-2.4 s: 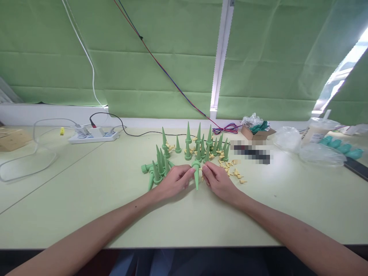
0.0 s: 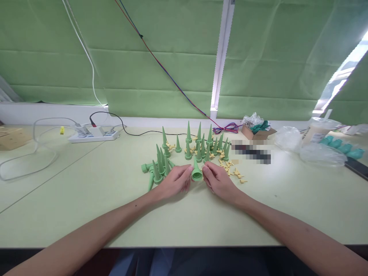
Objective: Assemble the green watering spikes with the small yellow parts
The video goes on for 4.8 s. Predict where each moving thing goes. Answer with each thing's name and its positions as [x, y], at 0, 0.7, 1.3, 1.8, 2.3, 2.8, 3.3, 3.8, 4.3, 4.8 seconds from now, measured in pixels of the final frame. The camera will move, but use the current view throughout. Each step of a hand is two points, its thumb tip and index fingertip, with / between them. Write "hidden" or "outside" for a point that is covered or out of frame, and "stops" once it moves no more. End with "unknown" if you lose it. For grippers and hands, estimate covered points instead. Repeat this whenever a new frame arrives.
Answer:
green watering spike: [197, 172] [198, 173] [198, 164] [196, 168] [196, 173] stops
small yellow valve: [202, 173] [202, 172] [203, 166] [201, 168] [201, 169] [203, 170] [203, 174] [204, 174] [203, 174] [201, 173]
left hand: [193, 167]/[189, 183] [197, 176]/[195, 178] [194, 169]/[197, 161] [192, 165]/[195, 180] [194, 169]/[193, 181] [197, 173]/[199, 176] [198, 180]/[198, 177] [195, 178]/[203, 170] [191, 175]/[194, 168] [197, 167]/[195, 179]
right hand: [203, 167]/[208, 178] [202, 167]/[210, 179] [206, 162]/[208, 175] [203, 167]/[205, 179] [204, 167]/[208, 178] [204, 167]/[210, 178] [205, 166]/[210, 180] [203, 165]/[213, 185] [202, 165]/[210, 181] [202, 167]/[208, 181]

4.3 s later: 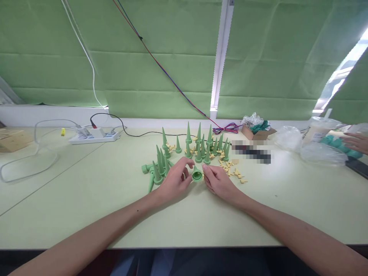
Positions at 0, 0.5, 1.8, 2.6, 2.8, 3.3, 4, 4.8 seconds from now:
left hand: [191, 176]/[195, 169] [198, 167]/[195, 180] [196, 173]/[195, 167] [196, 166]/[194, 181] [197, 168]/[191, 181] [199, 177]/[193, 178] [197, 179]/[201, 176] [192, 181]/[199, 179]
right hand: [202, 165]/[210, 181] [202, 168]/[208, 182] [203, 164]/[208, 180] [203, 166]/[207, 179] [203, 167]/[207, 181] [203, 166]/[210, 184] [203, 167]/[214, 190] [201, 169]/[213, 191]

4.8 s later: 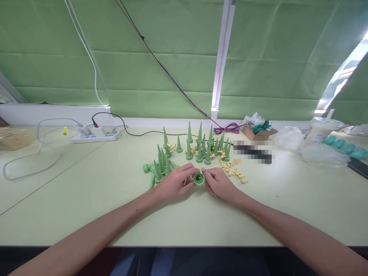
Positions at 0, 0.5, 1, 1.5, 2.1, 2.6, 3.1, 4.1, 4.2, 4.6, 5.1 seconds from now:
green watering spike: [199, 179] [198, 179] [198, 177] [198, 178] [198, 176] [200, 175] [200, 165] [198, 175] stops
left hand: [193, 180]/[200, 178] [195, 179]/[192, 174] [199, 168]/[192, 188] [200, 170]/[194, 188] [200, 175]/[192, 182] [199, 179]/[197, 182] [196, 169]/[195, 167] [197, 170]/[192, 182] [198, 171]/[192, 181] [200, 175]/[193, 182] [200, 177]/[191, 181]
right hand: [202, 169]/[213, 190] [201, 169]/[213, 190] [201, 169]/[211, 187] [200, 169]/[206, 188] [200, 169]/[211, 188] [200, 169]/[211, 188] [205, 160]/[210, 177] [203, 166]/[207, 181] [203, 166]/[208, 182] [204, 165]/[210, 185] [205, 165]/[211, 186]

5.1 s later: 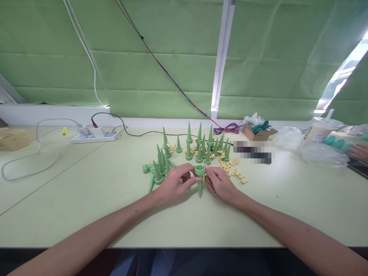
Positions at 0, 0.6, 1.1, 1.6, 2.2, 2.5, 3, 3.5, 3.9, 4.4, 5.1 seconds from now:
green watering spike: [200, 177] [201, 173] [198, 172] [198, 175] [197, 174] [197, 172] [198, 173] [199, 173] [200, 165] [199, 171] [199, 175]
small yellow valve: [204, 176] [204, 175] [204, 173] [203, 172] stops
left hand: [200, 178]/[191, 181] [195, 176]/[199, 173] [195, 167]/[192, 175] [198, 167]/[196, 182] [198, 171]/[191, 180] [198, 173]/[191, 180] [199, 176]/[195, 181] [198, 177]/[194, 182] [196, 171]/[198, 166] [197, 167]/[193, 181] [198, 171]/[189, 182]
right hand: [205, 165]/[211, 186] [205, 165]/[211, 184] [205, 165]/[209, 181] [204, 167]/[208, 181] [203, 168]/[208, 180] [202, 168]/[208, 181] [201, 167]/[208, 182] [201, 165]/[210, 183] [206, 162]/[209, 178] [205, 165]/[209, 180] [203, 167]/[207, 180]

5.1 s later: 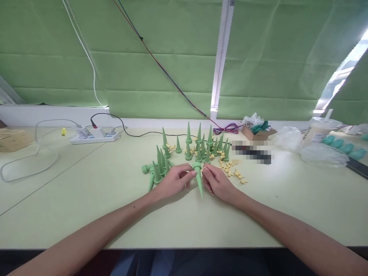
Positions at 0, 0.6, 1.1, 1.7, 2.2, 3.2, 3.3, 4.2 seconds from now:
left hand: [197, 171]/[189, 182] [197, 175]/[192, 182] [196, 177]/[198, 173] [194, 178]/[200, 170] [193, 176]/[197, 173] [192, 180]/[193, 176] [193, 180]/[192, 177] [201, 174]/[194, 180]

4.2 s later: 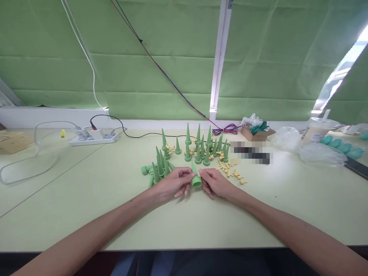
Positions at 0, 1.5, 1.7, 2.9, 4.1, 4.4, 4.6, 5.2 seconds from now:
left hand: [201, 174]/[194, 180] [195, 183]/[196, 184] [196, 180]/[197, 180] [198, 177]/[195, 181] stops

